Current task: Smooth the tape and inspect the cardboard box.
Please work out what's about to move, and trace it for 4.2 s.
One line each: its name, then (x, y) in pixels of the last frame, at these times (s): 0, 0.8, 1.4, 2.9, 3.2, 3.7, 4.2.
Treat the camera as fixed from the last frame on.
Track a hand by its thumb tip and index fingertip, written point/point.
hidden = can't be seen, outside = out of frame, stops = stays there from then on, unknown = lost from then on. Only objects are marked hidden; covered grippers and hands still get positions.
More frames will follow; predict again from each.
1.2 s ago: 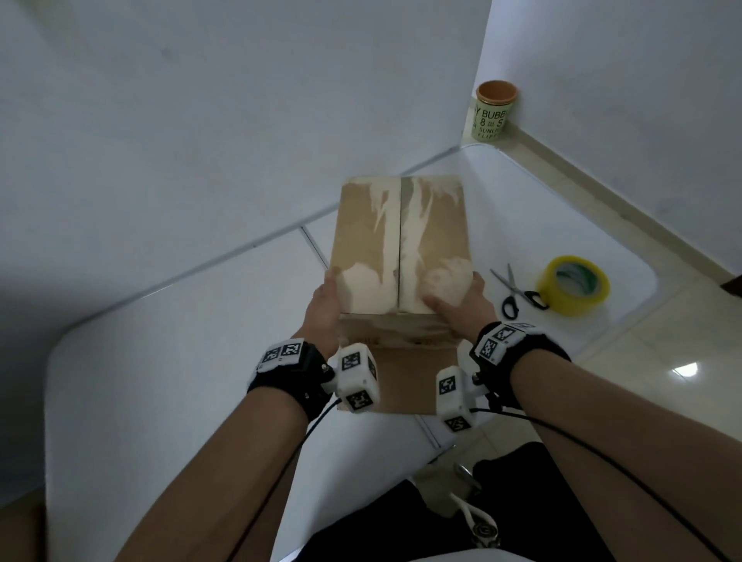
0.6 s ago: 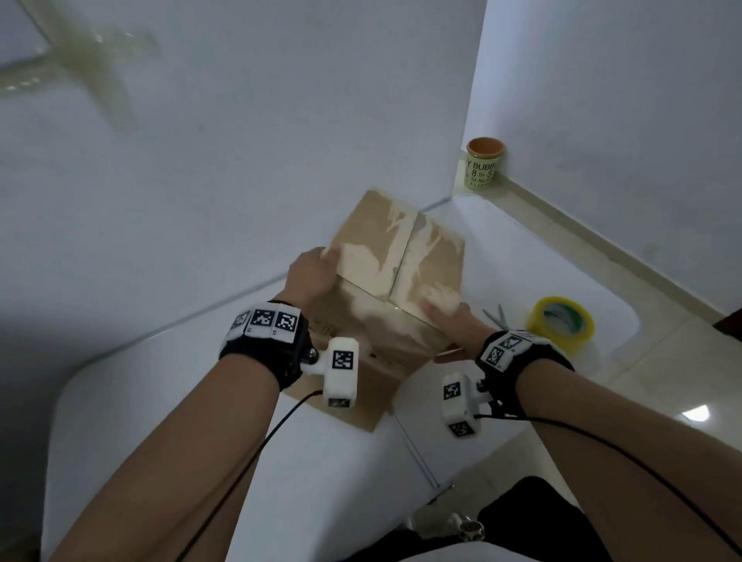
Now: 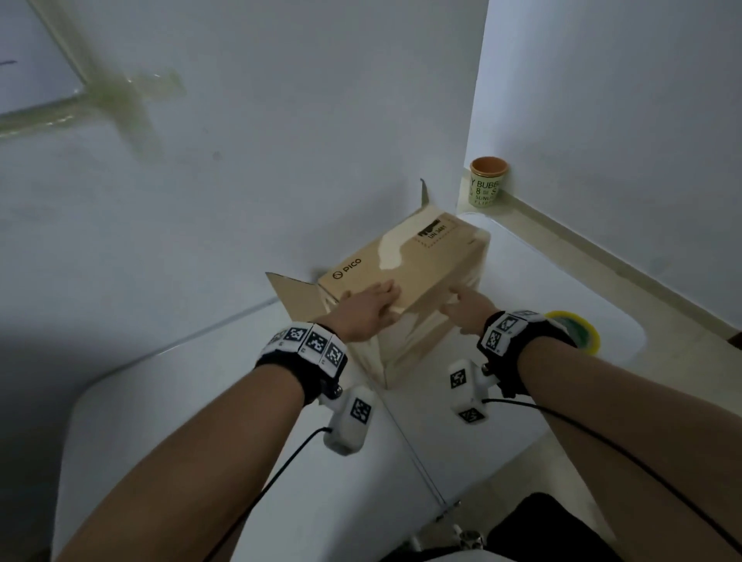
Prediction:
brown cardboard box: (400, 284) (402, 286) (403, 278) (318, 288) (331, 298) (327, 298) (327, 285)
left hand: (397, 315)/(397, 287) (393, 328)/(385, 292) (355, 272)/(335, 269) (244, 289)/(209, 274) (267, 331)/(264, 318) (272, 347)/(264, 338) (282, 331)/(281, 326)
right hand: (443, 305)/(451, 294) (456, 288)/(455, 265) (449, 260)/(470, 242) (396, 306)/(401, 288) (408, 251)/(411, 268) (398, 304)/(402, 289) (377, 293)/(385, 290)

